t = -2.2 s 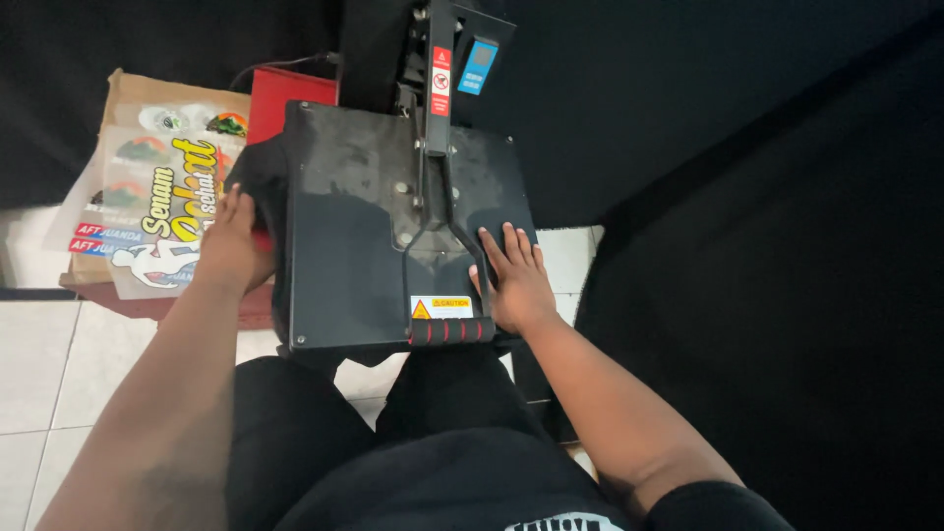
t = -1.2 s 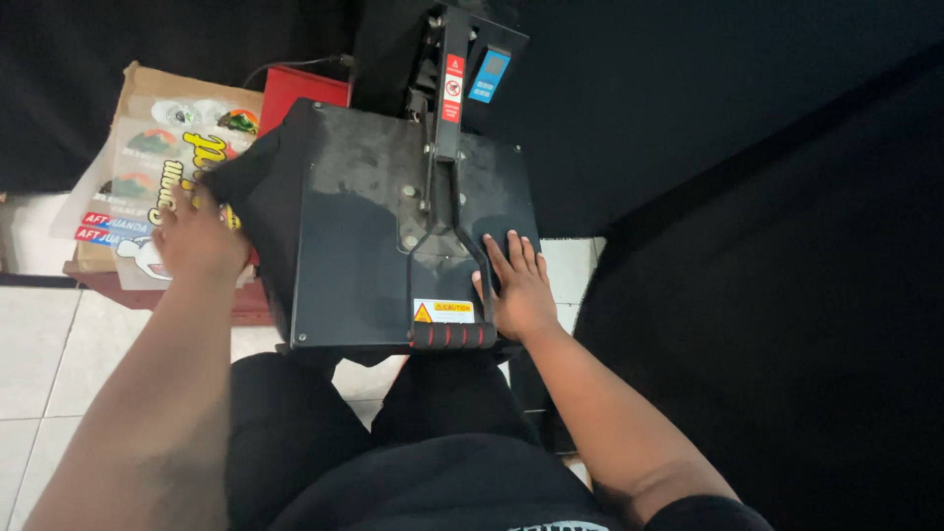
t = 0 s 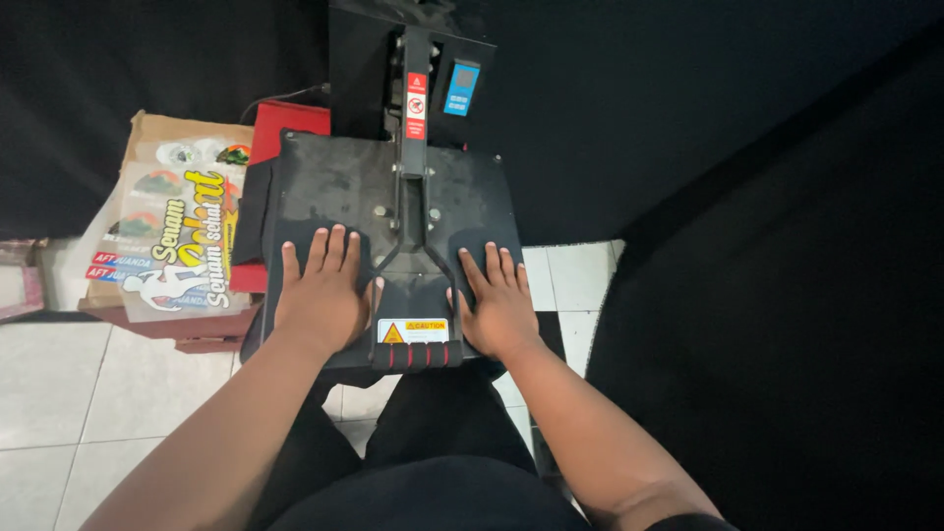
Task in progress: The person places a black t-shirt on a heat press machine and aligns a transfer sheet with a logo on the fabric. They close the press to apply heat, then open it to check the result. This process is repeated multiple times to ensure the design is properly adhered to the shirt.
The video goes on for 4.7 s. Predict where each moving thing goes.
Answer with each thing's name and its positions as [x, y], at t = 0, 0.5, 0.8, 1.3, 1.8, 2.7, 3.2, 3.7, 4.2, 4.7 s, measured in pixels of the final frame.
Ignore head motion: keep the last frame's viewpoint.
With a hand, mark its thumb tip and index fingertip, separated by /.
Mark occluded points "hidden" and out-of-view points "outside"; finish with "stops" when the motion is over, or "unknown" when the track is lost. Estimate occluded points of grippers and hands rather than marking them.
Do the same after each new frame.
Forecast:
black heat press lid with handle: [394, 246] [394, 246] [394, 246] [394, 246] [394, 246] [397, 245] [393, 249] [393, 247] [395, 247] [408, 233]
left hand: [374, 282]/[353, 239] [374, 282]/[354, 238] [373, 280]/[353, 237] [371, 282]/[345, 238] [365, 327]/[332, 270] [359, 297]/[336, 256] [354, 294]/[334, 253] [349, 300]/[338, 270] [275, 333]/[295, 314] [254, 285]/[286, 271]
right hand: [452, 291]/[462, 251] [464, 327]/[472, 284] [459, 292]/[467, 250] [462, 287]/[468, 249] [482, 320]/[491, 278] [435, 365]/[430, 337] [434, 382]/[422, 325] [541, 328]/[528, 325] [548, 330]/[535, 324] [590, 292]/[564, 280]

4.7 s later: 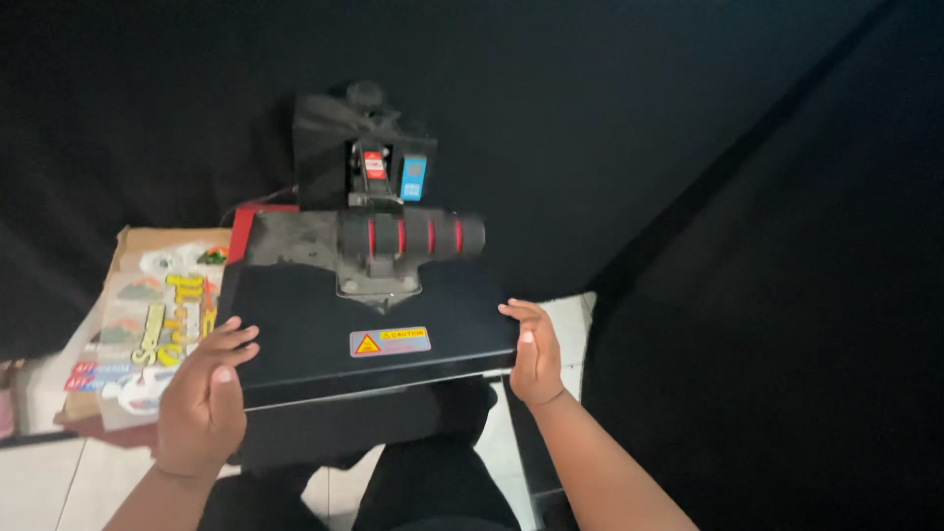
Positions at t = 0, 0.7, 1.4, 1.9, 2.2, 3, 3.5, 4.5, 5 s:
black heat press lid with handle: [369, 302] [372, 255] [349, 236] stops
left hand: [225, 362]/[256, 348] [205, 248]/[245, 256] [322, 409]/[308, 376] [317, 404]/[304, 376] [309, 407]/[298, 381] [310, 407]/[287, 371] stops
right hand: [529, 333]/[508, 326] [549, 248]/[537, 259] [418, 390]/[419, 357] [414, 385]/[416, 358] [414, 384]/[421, 362] [415, 381]/[421, 356] [414, 380]/[420, 354] [296, 340]/[298, 303] [410, 311]/[424, 293]

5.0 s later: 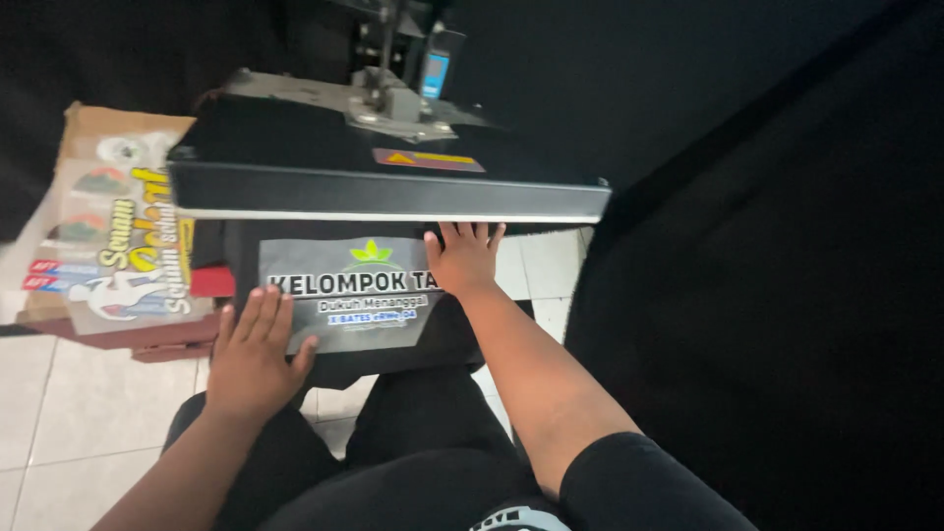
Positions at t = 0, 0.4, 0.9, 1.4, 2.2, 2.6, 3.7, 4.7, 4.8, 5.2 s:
right hand: [425, 238]/[440, 219] [429, 240]/[445, 220] [439, 243]/[447, 220] stops

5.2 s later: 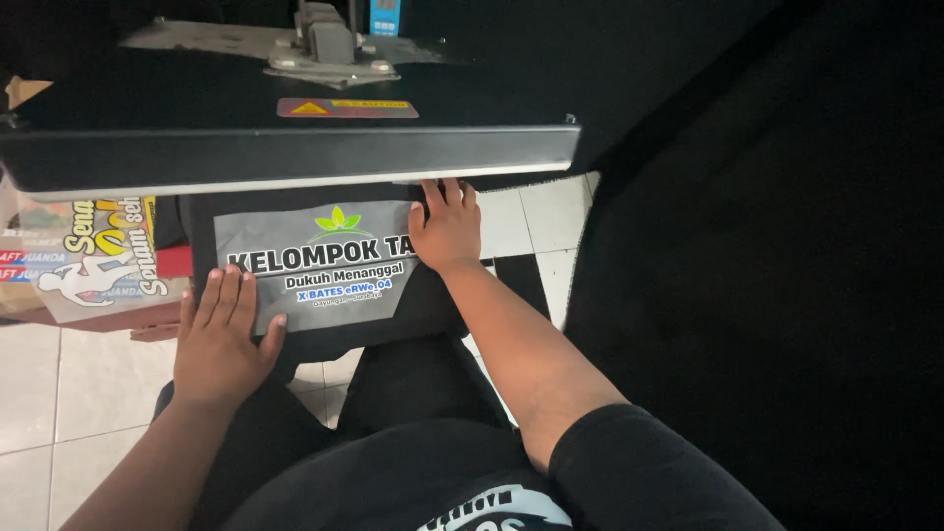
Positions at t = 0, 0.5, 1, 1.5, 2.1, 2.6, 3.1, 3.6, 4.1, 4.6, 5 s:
left hand: [280, 321]/[249, 275] [279, 321]/[249, 275] [280, 321]/[248, 275] [280, 320]/[249, 275] [283, 316]/[249, 273] [279, 317]/[243, 269] [279, 312]/[237, 265] [267, 341]/[224, 297] [269, 321]/[165, 298] [273, 340]/[236, 295] [272, 340]/[229, 294]
right hand: [418, 205]/[425, 180] [420, 206]/[427, 181] [420, 207]/[429, 182] [420, 207]/[427, 182] [445, 227]/[446, 205] [439, 270]/[436, 235] [439, 272]/[436, 233] [439, 315]/[444, 271] [419, 288]/[421, 255] stops

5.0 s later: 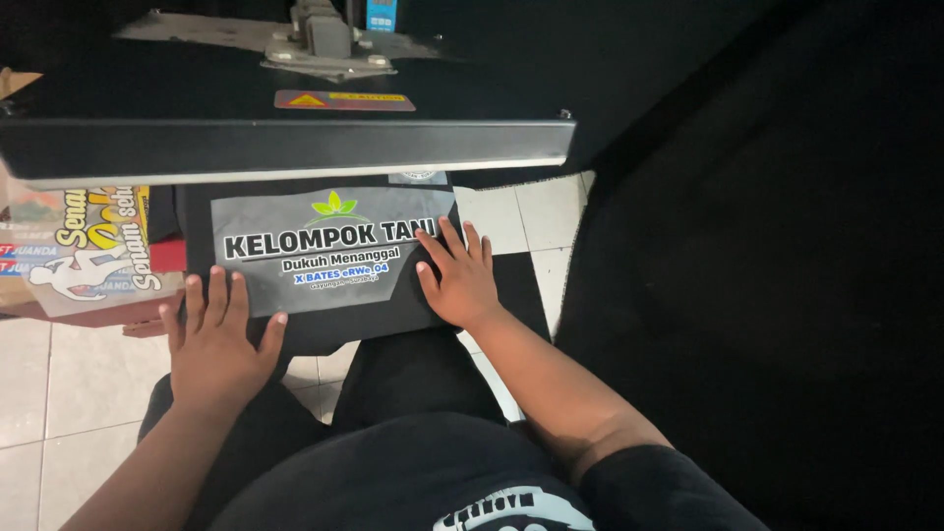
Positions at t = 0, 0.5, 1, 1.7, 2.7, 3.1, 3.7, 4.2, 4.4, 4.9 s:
black heat press lid with handle: [292, 93] [292, 93] [292, 93] [292, 93] [292, 93] [292, 93] [292, 93] [330, 114] [326, 92] [326, 189]
black t-shirt: [317, 288] [317, 288] [317, 288] [322, 285] [324, 284] [155, 175] stops
left hand: [279, 321]/[236, 277] [281, 322]/[234, 277] [285, 322]/[233, 274] [157, 347]/[157, 306] [260, 306]/[234, 264] [249, 310]/[204, 264] [111, 288]/[130, 295] [126, 85]/[82, 94] [146, 103]/[55, 89] [216, 270]/[181, 316]
right hand: [422, 267]/[420, 235] [421, 268]/[424, 232] [422, 269]/[428, 229] [486, 242]/[482, 246] [409, 286]/[404, 255] [412, 295]/[418, 250] [545, 230]/[535, 227] [539, 111]/[549, 142] [540, 114]/[554, 154] [488, 263]/[505, 267]

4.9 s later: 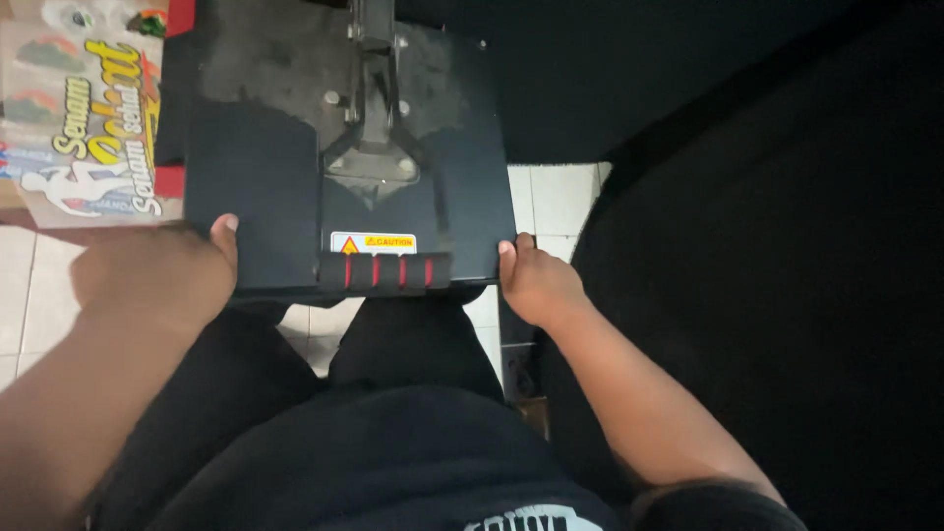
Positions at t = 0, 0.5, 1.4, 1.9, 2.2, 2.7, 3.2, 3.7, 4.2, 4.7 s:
left hand: [222, 215]/[180, 257] [234, 232]/[184, 227] [317, 201]/[266, 136] [324, 225]/[298, 153] [329, 226]/[298, 152] [330, 218]/[294, 150] [323, 219]/[292, 151] [325, 216]/[285, 139] [326, 217]/[294, 153] [320, 216]/[297, 154]
right hand: [504, 251]/[519, 257] [499, 257]/[510, 247] [421, 225]/[447, 161] [421, 221]/[432, 167] [422, 222]/[432, 166] [422, 223]/[430, 168] [422, 222]/[427, 167] [423, 218]/[433, 158] [422, 220]/[424, 166] [423, 220]/[429, 166]

